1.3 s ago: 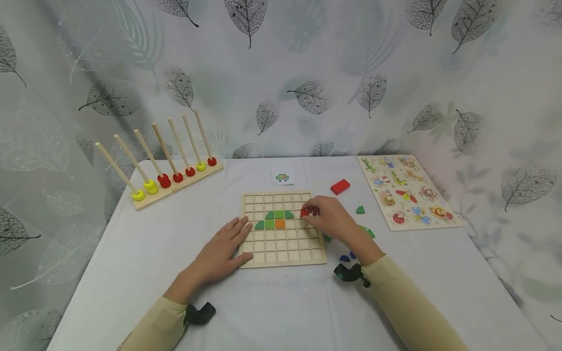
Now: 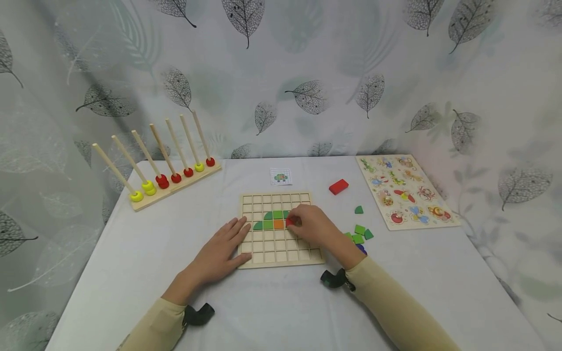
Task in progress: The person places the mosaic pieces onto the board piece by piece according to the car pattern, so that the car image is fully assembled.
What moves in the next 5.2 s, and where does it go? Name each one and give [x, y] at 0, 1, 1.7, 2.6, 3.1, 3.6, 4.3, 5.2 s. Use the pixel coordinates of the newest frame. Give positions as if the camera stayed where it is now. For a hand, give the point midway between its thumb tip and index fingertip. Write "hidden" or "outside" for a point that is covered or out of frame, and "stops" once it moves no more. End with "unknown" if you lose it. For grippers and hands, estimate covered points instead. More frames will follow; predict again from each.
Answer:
right hand: [290, 226] [289, 225] [304, 212] [340, 201] [353, 200] [362, 204] [363, 208] [358, 211]

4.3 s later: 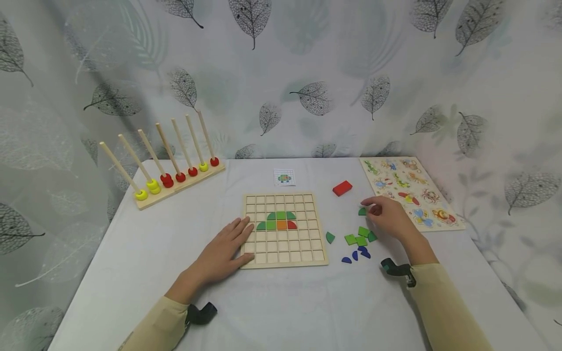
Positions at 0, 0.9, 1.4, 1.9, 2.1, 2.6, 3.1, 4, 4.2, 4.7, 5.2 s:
dark green quarter-circle mosaic piece: [363, 212] [359, 211] [360, 212] [359, 210] [358, 211] [354, 208] [347, 207] [333, 207] [329, 208] [321, 209] [313, 213]
right hand: [366, 210] [361, 213] [362, 213] [362, 212] [362, 213] [356, 210] [349, 209] [335, 209] [331, 210] [323, 212] [314, 216]

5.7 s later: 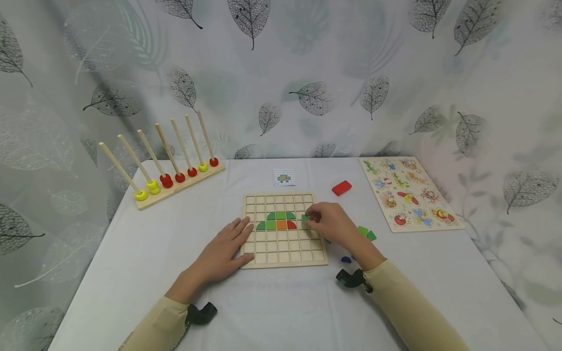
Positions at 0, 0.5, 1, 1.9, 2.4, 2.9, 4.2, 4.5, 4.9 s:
right hand: [307, 221] [303, 225] [303, 226] [303, 225] [316, 217] [328, 217] [331, 239] stops

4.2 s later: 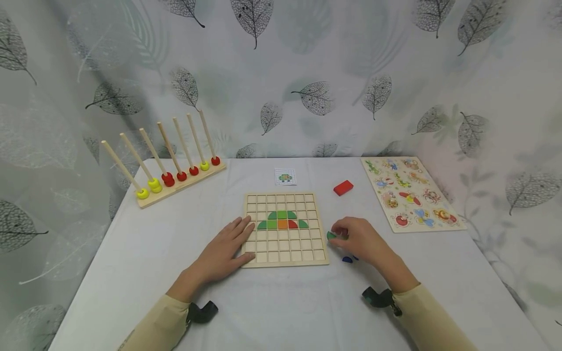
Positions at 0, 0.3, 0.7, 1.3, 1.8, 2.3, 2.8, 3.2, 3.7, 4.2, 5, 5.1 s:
dark green quarter-circle mosaic piece: [331, 236] [331, 236] [330, 235] [329, 236] [329, 234] [327, 229] [320, 229] [314, 228] [305, 227] [296, 227] [280, 229] [278, 230]
right hand: [333, 239] [333, 240] [333, 239] [333, 239] [332, 237] [329, 233] [322, 232] [315, 232] [305, 231] [297, 231] [280, 233] [279, 233]

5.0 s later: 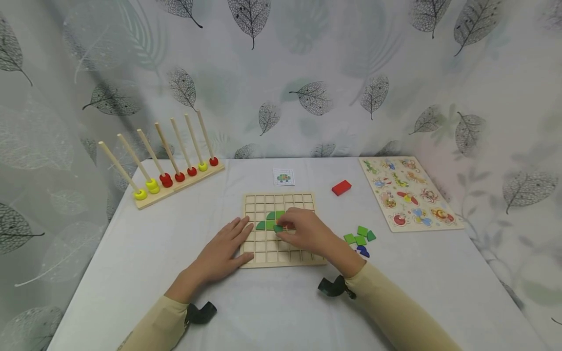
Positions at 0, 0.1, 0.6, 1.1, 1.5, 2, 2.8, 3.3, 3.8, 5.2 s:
dark green quarter-circle mosaic piece: [278, 229] [276, 230] [267, 229] [260, 230] [260, 233] stops
right hand: [279, 233] [277, 233] [268, 233] [261, 234] [261, 235] [262, 236] [263, 234] [275, 229] [296, 224] [343, 220]

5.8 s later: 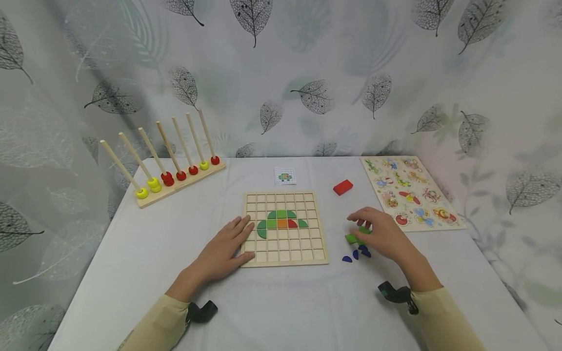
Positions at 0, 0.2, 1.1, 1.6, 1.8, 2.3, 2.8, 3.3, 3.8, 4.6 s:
light green square mosaic piece: [351, 238] [351, 238] [350, 237] [348, 236] [347, 236] [346, 234] [341, 230] [334, 227] [328, 226] [312, 227]
right hand: [352, 227] [353, 231] [351, 239] [349, 239] [349, 239] [347, 237] [342, 233] [336, 231] [330, 230] [313, 229]

